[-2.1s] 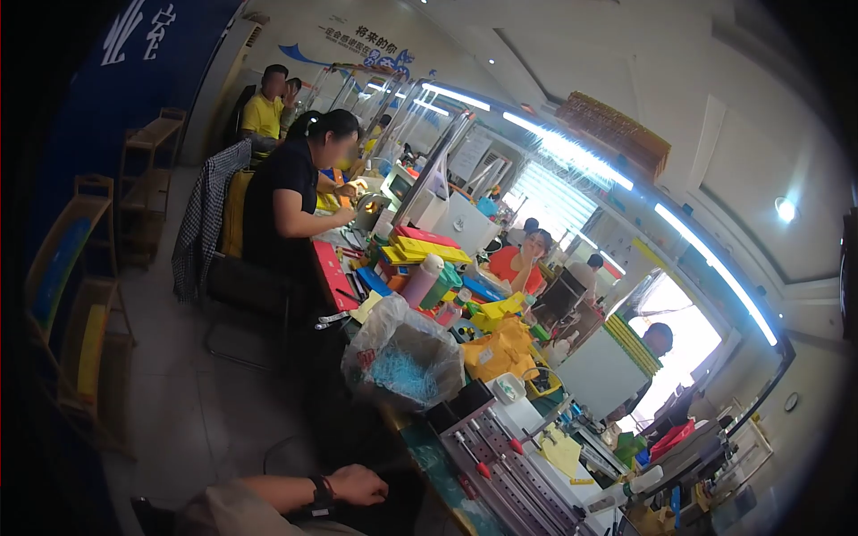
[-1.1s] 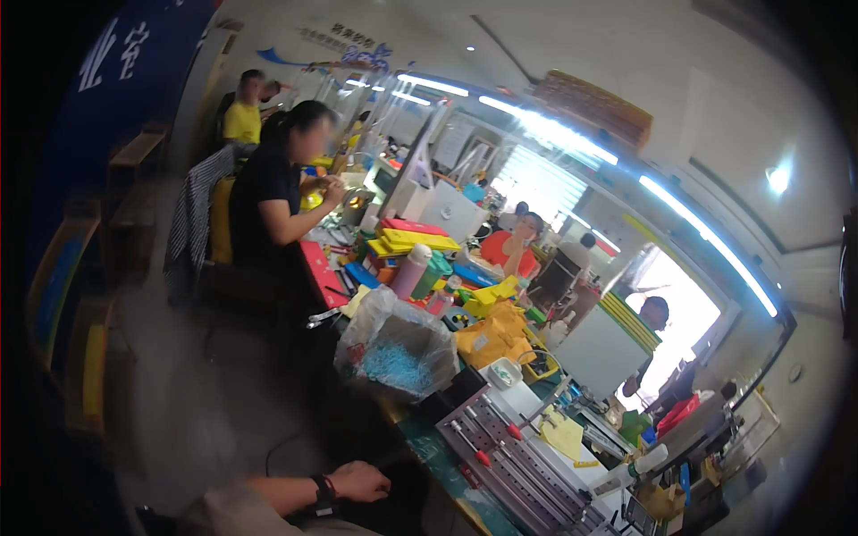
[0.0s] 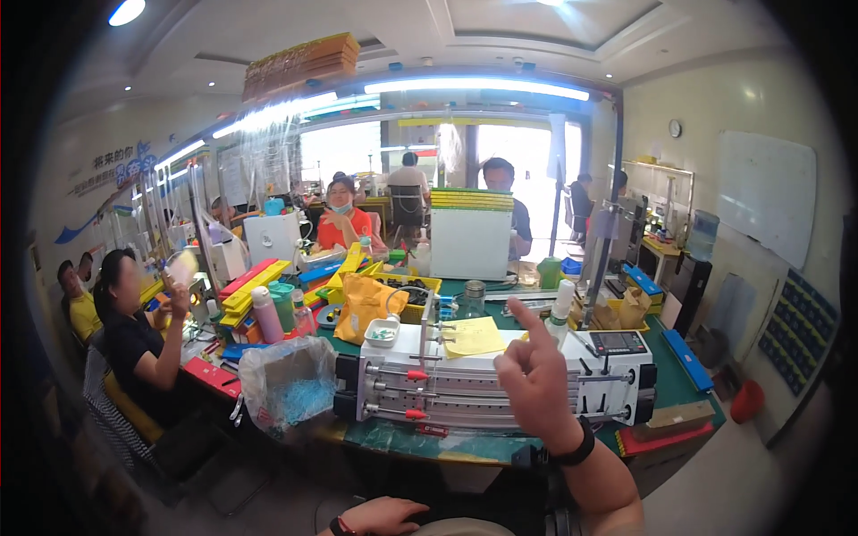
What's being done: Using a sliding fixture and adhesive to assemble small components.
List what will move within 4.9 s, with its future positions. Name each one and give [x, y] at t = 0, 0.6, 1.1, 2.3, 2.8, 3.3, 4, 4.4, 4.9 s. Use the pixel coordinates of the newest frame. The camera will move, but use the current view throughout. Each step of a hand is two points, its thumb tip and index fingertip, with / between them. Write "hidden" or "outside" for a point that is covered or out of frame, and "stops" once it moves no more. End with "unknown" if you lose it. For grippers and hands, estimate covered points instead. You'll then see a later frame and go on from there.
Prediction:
left hand: [419, 526]/[428, 510] [423, 533]/[433, 528] outside outside outside outside outside [364, 523]/[346, 515] [173, 392]/[163, 407]
right hand: [501, 371]/[518, 306] [391, 466]/[367, 420] [560, 526]/[563, 524] outside outside outside outside outside [553, 534]/[549, 531]

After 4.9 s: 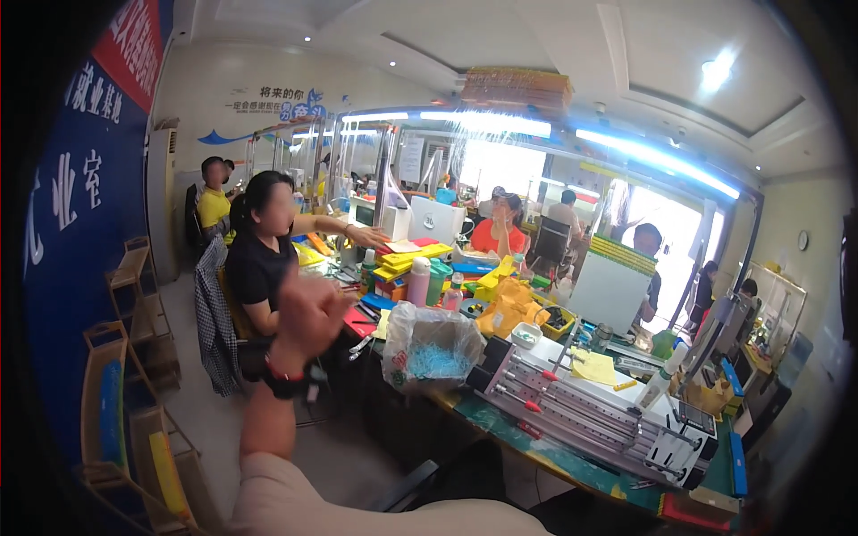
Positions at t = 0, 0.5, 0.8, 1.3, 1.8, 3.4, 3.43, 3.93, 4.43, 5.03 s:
left hand: [358, 300]/[331, 309] [419, 522]/[492, 535] [476, 492]/[496, 476] [438, 479]/[454, 460] [437, 466]/[450, 442] [373, 383]/[373, 350] [374, 381]/[374, 348] [368, 379]/[367, 345] stops
right hand: outside outside [622, 504]/[637, 482] [747, 461]/[764, 433] [755, 376]/[760, 343] [515, 269]/[467, 182] [507, 266]/[453, 171] [461, 243]/[365, 136] [423, 260]/[246, 211] [449, 312]/[376, 211]

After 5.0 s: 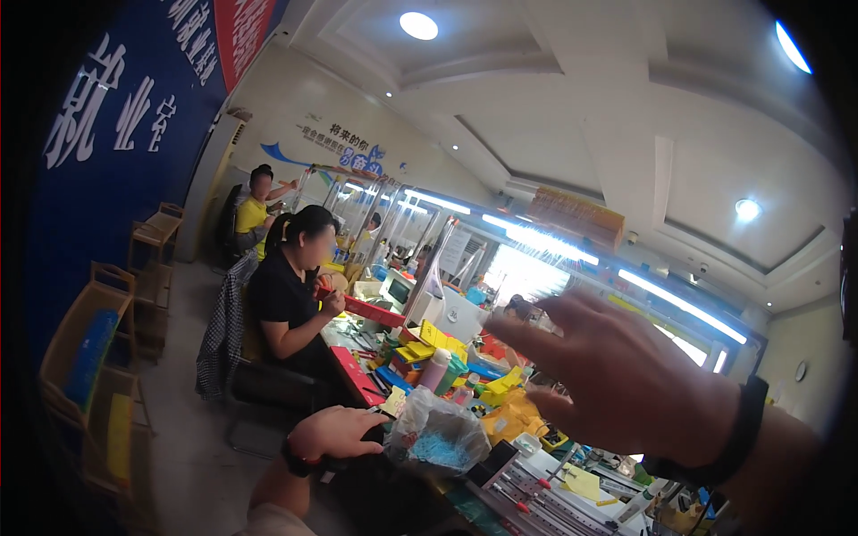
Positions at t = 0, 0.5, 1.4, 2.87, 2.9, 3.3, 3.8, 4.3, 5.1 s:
left hand: [381, 449]/[386, 419] [389, 436]/[394, 413] [312, 377]/[303, 397] [415, 454]/[418, 413] [423, 465]/[430, 423] outside/[437, 526] outside outside/[502, 531] outside
right hand: [530, 418]/[496, 325] [549, 388]/[523, 259] [474, 410]/[536, 409] [597, 491]/[606, 482] [598, 514]/[607, 505] outside outside outside outside

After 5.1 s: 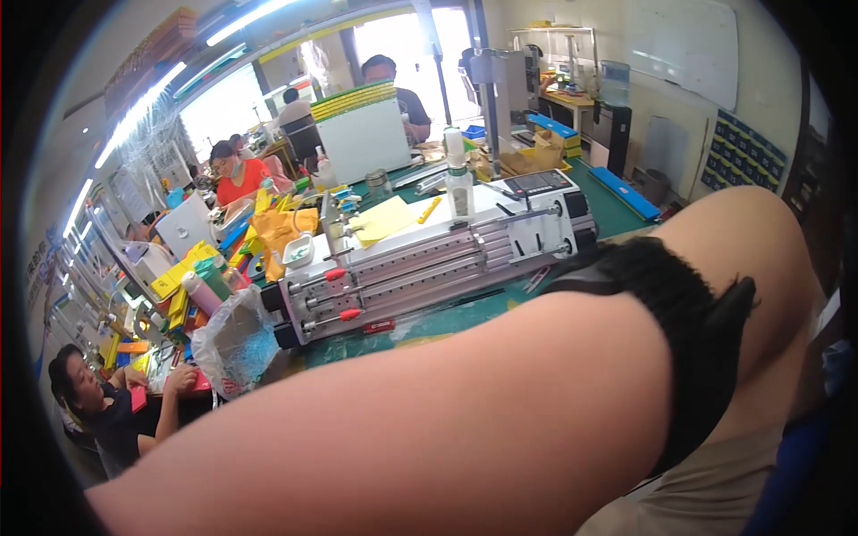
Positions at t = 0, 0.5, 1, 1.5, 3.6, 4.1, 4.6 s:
left hand: [384, 428]/[384, 419] [379, 438]/[375, 433] [381, 440]/[378, 436] [381, 437]/[378, 433] [381, 438]/[377, 434] [381, 438]/[377, 434] [369, 399]/[356, 380]
right hand: outside/[575, 524] outside outside outside unknown

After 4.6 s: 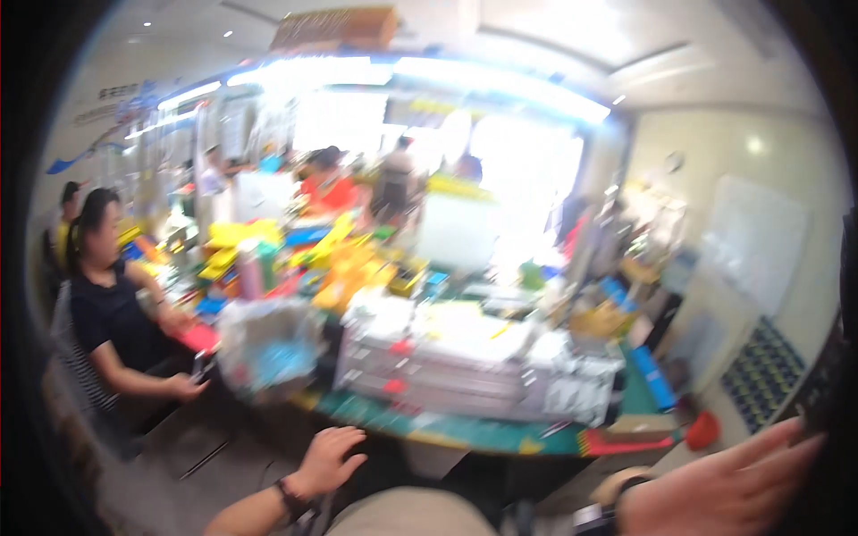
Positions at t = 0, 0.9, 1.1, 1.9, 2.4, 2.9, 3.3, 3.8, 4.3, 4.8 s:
left hand: [361, 464]/[357, 442] [391, 459]/[365, 451] [297, 509]/[279, 497] [337, 505]/[339, 498] [328, 509]/[326, 508] [329, 504]/[327, 503] [335, 487]/[333, 484] [332, 488]/[332, 483] [350, 501]/[358, 495] [350, 495]/[359, 491]

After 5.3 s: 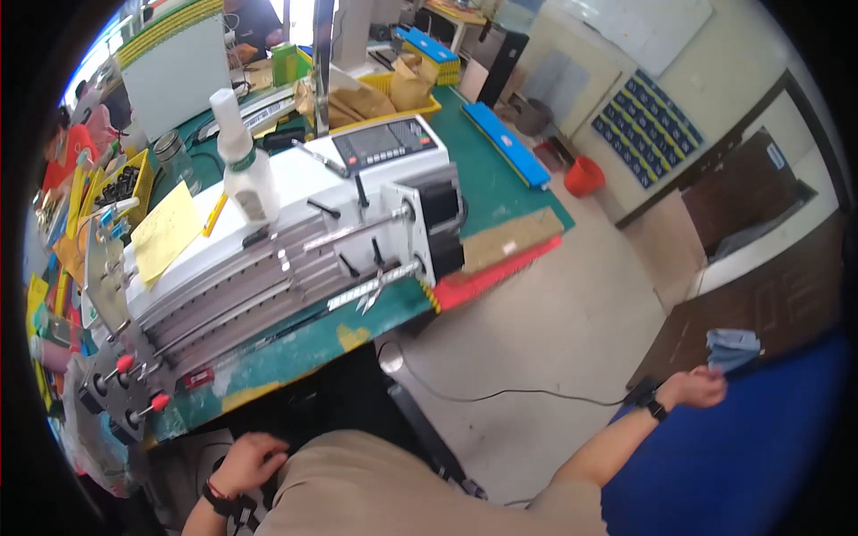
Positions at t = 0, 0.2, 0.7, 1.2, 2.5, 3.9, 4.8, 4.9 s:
thin dark thread: hidden hidden [286, 407] [392, 307] [303, 384] [222, 373] hidden hidden
left hand: [289, 459]/[291, 448] [304, 432]/[304, 416] [284, 412]/[279, 407] [361, 343]/[370, 318] [255, 427]/[260, 431] [199, 376]/[193, 374] [227, 395]/[223, 395] [241, 400]/[238, 399]
right hand: [718, 374]/[712, 366] [571, 392]/[574, 381] [294, 411]/[297, 408] [418, 271]/[418, 281] [380, 298]/[378, 307] [248, 380]/[253, 378] [336, 346]/[334, 341] [359, 339]/[358, 334]

